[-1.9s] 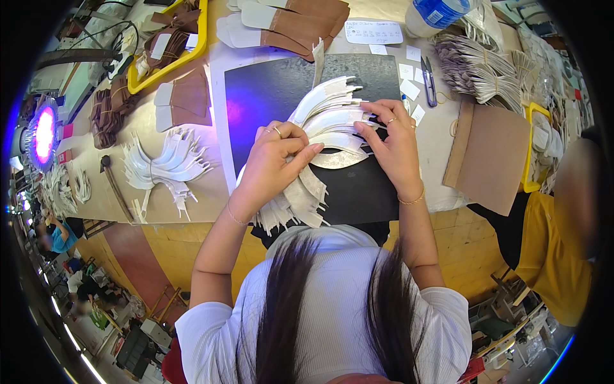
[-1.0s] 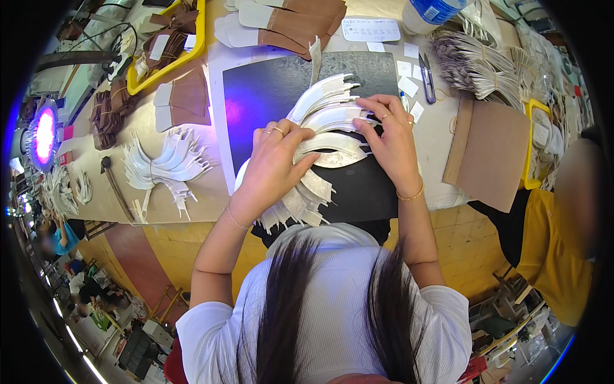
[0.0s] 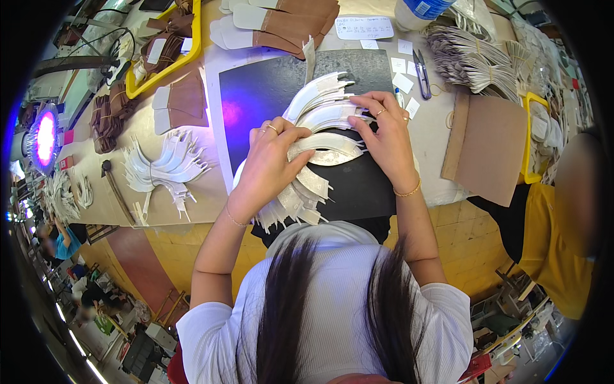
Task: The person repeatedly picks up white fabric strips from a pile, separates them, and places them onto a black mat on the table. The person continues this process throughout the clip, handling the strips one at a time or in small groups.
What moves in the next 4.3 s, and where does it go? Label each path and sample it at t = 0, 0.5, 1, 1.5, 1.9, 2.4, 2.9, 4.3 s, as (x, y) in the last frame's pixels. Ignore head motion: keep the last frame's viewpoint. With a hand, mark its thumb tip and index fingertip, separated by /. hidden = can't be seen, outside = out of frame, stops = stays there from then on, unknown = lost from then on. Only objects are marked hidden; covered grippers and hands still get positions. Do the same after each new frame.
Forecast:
bundle of curved white fabric strips: (301, 139) (302, 139) (301, 140) (298, 140) (295, 139) (290, 135) stops
right hand: (352, 121)/(354, 102) (355, 120)/(357, 103) (362, 127)/(358, 116) (352, 132)/(346, 121) (350, 130)/(354, 117) (287, 158)/(298, 137) (291, 154)/(300, 143) (286, 152)/(303, 141)

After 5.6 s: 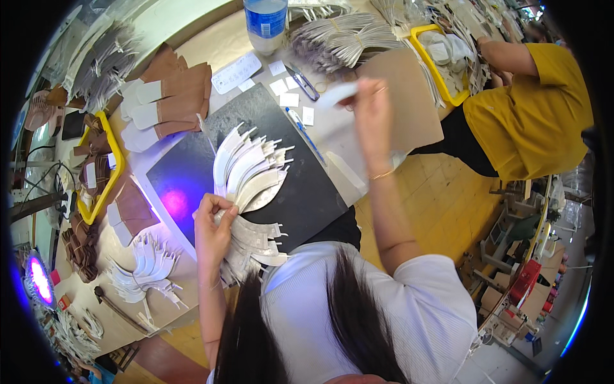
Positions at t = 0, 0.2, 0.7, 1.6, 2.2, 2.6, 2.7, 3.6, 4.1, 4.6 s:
short bluish-white curved strip: (336, 94) (310, 110) (290, 134) (250, 197) (258, 184) stops
left hand: (235, 206)/(228, 206) (234, 208)/(232, 199) (236, 211)/(239, 200) (240, 205)/(242, 204) (243, 202)/(243, 199) (246, 199)/(246, 200) stops
right hand: (343, 90)/(339, 99) (330, 88)/(332, 101) (285, 141)/(280, 124) (286, 153)/(287, 162) (276, 167)/(278, 172) (275, 169)/(276, 172) (275, 169)/(276, 172) (276, 165)/(276, 172) (276, 165)/(275, 171) (271, 172)/(269, 168)

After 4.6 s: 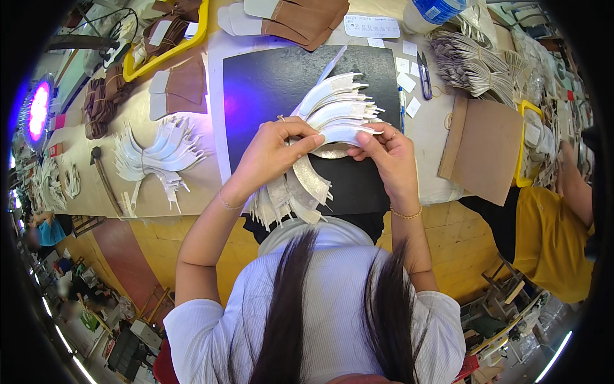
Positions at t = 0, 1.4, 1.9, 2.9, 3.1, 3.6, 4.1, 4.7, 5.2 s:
short bluish-white curved strip: (340, 132) (333, 133) (325, 134) (332, 130) (332, 131) hidden hidden hidden hidden
left hand: (319, 140)/(316, 140) (314, 145)/(299, 124) (314, 143)/(296, 123) (311, 137)/(304, 121) (311, 136)/(309, 119) (308, 154)/(311, 132) (306, 149)/(305, 117) (307, 147)/(307, 118) (319, 150)/(305, 150)
right hand: (358, 132)/(355, 128) (357, 121)/(356, 111) (325, 138)/(330, 134) (345, 122)/(340, 125) (346, 124)/(340, 124) (345, 182)/(340, 165) (356, 119)/(362, 97) (364, 117)/(366, 101) (376, 109)/(372, 101)

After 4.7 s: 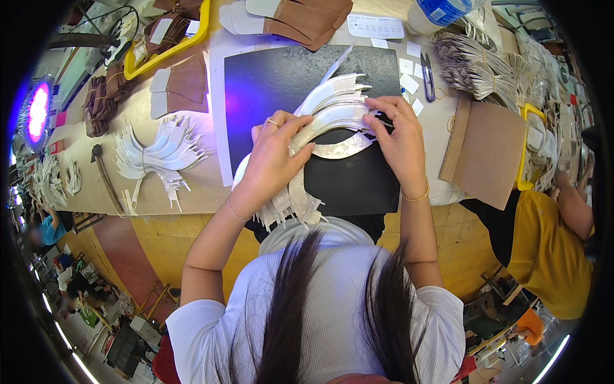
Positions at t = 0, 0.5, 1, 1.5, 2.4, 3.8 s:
left hand: (308, 148)/(309, 119) (320, 151)/(306, 151) (310, 154)/(307, 122) (310, 154)/(307, 118) (310, 153)/(306, 118) (315, 155)/(311, 139)
right hand: (366, 118)/(369, 102) (379, 111)/(375, 103) (360, 131)/(366, 109) (362, 130)/(367, 108) (362, 127)/(368, 113) (370, 116)/(372, 103)

